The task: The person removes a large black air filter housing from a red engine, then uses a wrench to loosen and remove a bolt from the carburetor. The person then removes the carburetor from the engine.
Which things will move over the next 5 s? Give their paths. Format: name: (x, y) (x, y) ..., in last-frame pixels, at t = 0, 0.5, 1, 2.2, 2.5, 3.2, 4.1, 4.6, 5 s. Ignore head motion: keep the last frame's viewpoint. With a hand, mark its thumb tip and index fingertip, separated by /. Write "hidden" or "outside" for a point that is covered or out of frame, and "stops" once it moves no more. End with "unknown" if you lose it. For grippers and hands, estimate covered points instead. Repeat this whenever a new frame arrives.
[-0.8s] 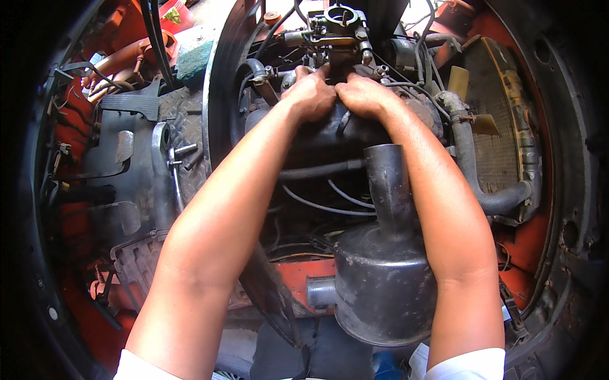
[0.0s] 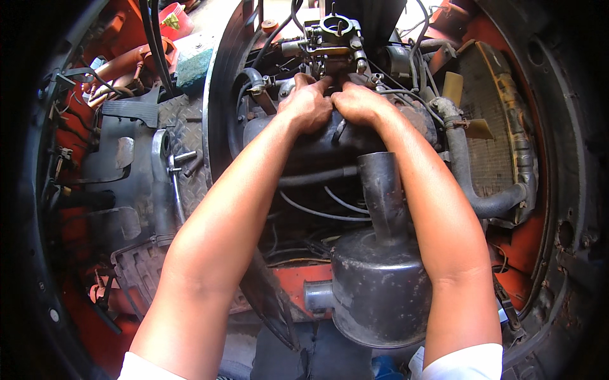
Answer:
left hand: (329, 97)/(326, 77) (323, 105)/(333, 100) (325, 80)/(328, 79) (319, 76)/(325, 76) (316, 73)/(323, 72) (310, 67)/(324, 70) (303, 68)/(321, 69) stops
right hand: (335, 98)/(338, 95) (335, 97)/(336, 93) (333, 96)/(338, 92) (353, 85)/(351, 89) (389, 34)/(384, 50) (370, 45)/(346, 53) (365, 49)/(344, 56) (365, 46)/(343, 50) (364, 44)/(343, 49)

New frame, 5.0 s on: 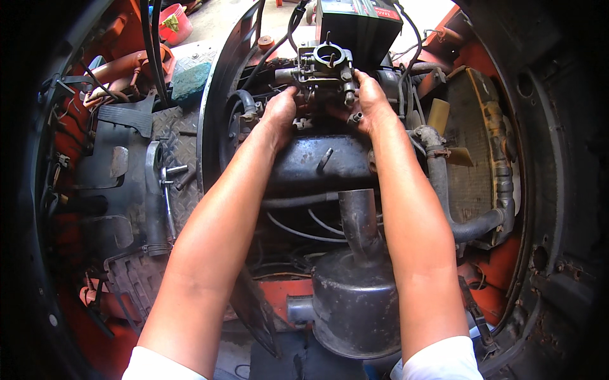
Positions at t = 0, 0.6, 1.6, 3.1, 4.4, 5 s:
left hand: (293, 87)/(312, 91) (291, 86)/(308, 90) (303, 89)/(308, 96) (301, 85)/(309, 98) stops
right hand: (356, 70)/(335, 73) (361, 71)/(338, 75) (339, 54)/(323, 65) (334, 49)/(320, 62) (346, 101)/(351, 86) (341, 98)/(350, 84)

